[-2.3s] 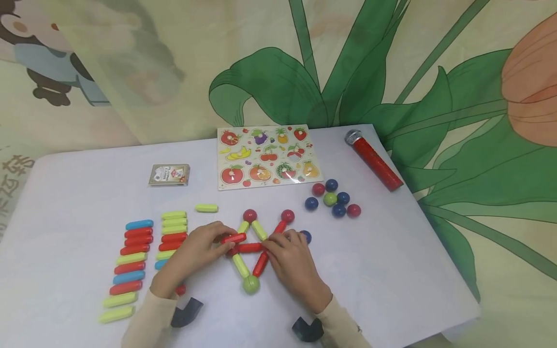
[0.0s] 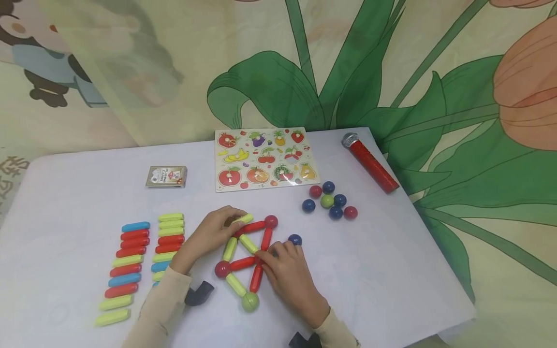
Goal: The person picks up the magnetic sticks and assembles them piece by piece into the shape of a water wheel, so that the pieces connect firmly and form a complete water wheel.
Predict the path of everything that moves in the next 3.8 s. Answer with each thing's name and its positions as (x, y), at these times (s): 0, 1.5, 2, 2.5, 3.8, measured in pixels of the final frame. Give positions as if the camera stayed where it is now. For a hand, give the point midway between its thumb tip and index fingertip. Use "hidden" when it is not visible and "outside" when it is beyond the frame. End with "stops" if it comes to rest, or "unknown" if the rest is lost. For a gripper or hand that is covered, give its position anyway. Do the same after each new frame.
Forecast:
red magnetic stick: (253, 227) (234, 258) stops
yellow-green magnetic stick: (243, 220) (256, 226) (256, 227) (251, 233) (251, 233)
yellow-green magnetic stick: (153, 308) (153, 308) (153, 308) (153, 308) (248, 230)
left hand: (243, 222) (257, 229) (256, 229) (168, 263) (247, 235)
right hand: (257, 262) (277, 228) (263, 230) (276, 246) (263, 260)

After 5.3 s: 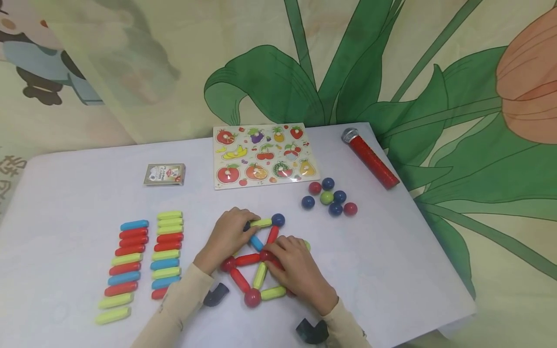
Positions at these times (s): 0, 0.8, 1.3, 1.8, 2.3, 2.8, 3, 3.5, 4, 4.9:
yellow-green magnetic stick: (262, 222) (233, 252) stops
red magnetic stick: (161, 293) (161, 293) (168, 296) (236, 225) (237, 250) (256, 221) (255, 221) (254, 224) (255, 224) (251, 219)
left hand: (258, 226) (180, 262) (163, 305) (233, 233) (236, 250) (252, 226) (251, 226) (252, 229) (246, 227) (166, 291)
right hand: (262, 259) (263, 256) (263, 252) (261, 251) (262, 254) (260, 259) (260, 259) (270, 233) (264, 236) (258, 256)

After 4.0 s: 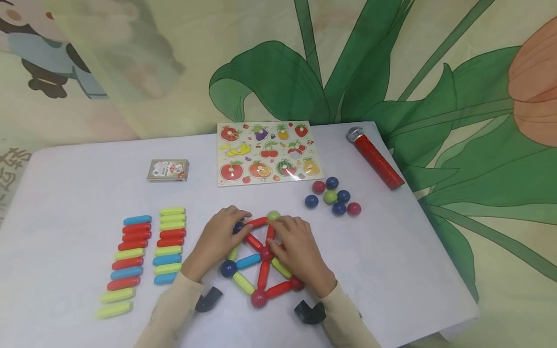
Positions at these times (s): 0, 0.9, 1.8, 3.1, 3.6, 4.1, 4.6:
blue magnetic stick: (166, 278) (169, 281) (262, 247) (261, 249) hidden hidden hidden
dark blue magnetic ball: (312, 201) (312, 201) (312, 201) (263, 242) (264, 243) (247, 228) (247, 228)
left hand: (249, 225) (168, 288) (262, 250) (260, 248) (261, 249) (188, 257) (161, 278)
right hand: (266, 234) (260, 255) (296, 222) (256, 246) (261, 245) (292, 237) (283, 275)

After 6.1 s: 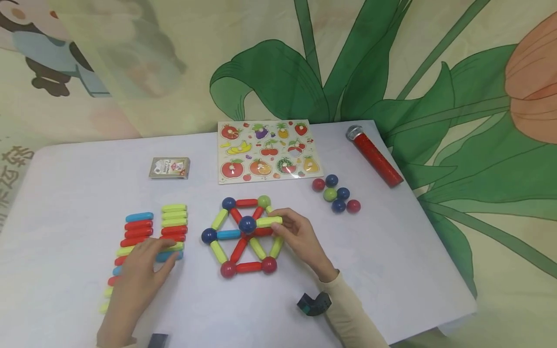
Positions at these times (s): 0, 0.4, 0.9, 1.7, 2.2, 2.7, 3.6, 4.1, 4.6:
blue magnetic stick: (170, 256) (170, 258) (230, 244) (290, 223) (287, 226) (286, 226) hidden hidden hidden
dark blue magnetic ball: (339, 206) (339, 206) (339, 206) (339, 206) (339, 206) (334, 209) (289, 219) stops
left hand: (176, 253) (164, 264) (225, 249) (258, 228) (261, 225) (260, 224) (259, 225) (260, 224) (196, 222)
right hand: (269, 221) (277, 215) (272, 237) (284, 226) (287, 223) (329, 210) (285, 220) (285, 218) (297, 228)

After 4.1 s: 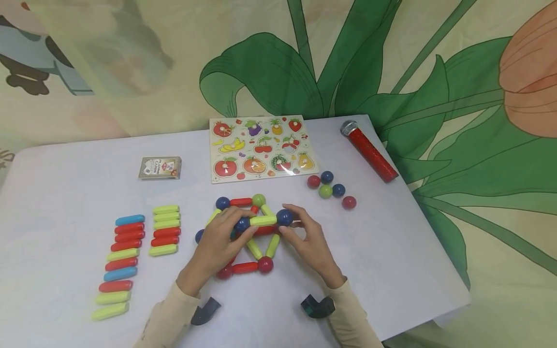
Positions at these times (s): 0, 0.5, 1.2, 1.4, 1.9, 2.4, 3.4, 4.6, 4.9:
magnetic stick and ball wheel: (241, 234) (241, 234) (241, 233) (242, 233) (253, 229) stops
dark blue magnetic ball: (285, 217) (264, 180) stops
yellow-green magnetic stick: (163, 250) (167, 249) (172, 247) (201, 233) (240, 260) (269, 238) (277, 213) stops
red magnetic stick: (164, 241) (164, 241) (164, 241) (164, 241) (164, 241) (164, 241) (167, 241) (240, 243) (267, 247)
left hand: (255, 224) (189, 224) (171, 251) (199, 240) (238, 264) (252, 247) (166, 244) (237, 247) (260, 251)
right hand: (281, 218) (293, 227) (259, 268) (262, 265) (288, 230) (274, 235) (283, 213) (271, 247) (267, 242)

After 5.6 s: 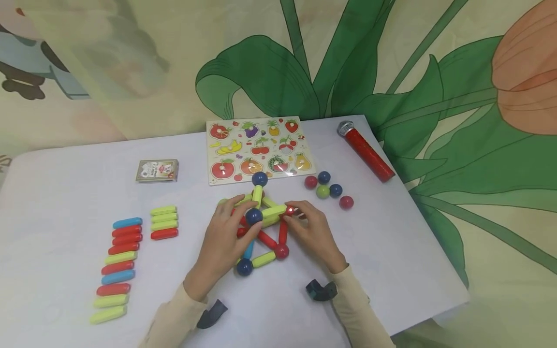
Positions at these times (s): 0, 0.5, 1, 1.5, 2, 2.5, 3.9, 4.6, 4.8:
green magnetic ball: (322, 191) (317, 195) (302, 200) (291, 204) (291, 202) (290, 203) (277, 179) stops
red magnetic stick: (164, 234) (164, 234) (164, 234) (164, 234) (164, 234) (164, 234) (235, 251) (269, 235) (286, 213)
left hand: (259, 217) (266, 217) (267, 216) (268, 216) (267, 215) (260, 213) (237, 251) (258, 240) (232, 231)
right hand: (284, 213) (313, 196) (300, 201) (289, 203) (289, 203) (294, 204) (291, 230) (275, 231) (290, 213)

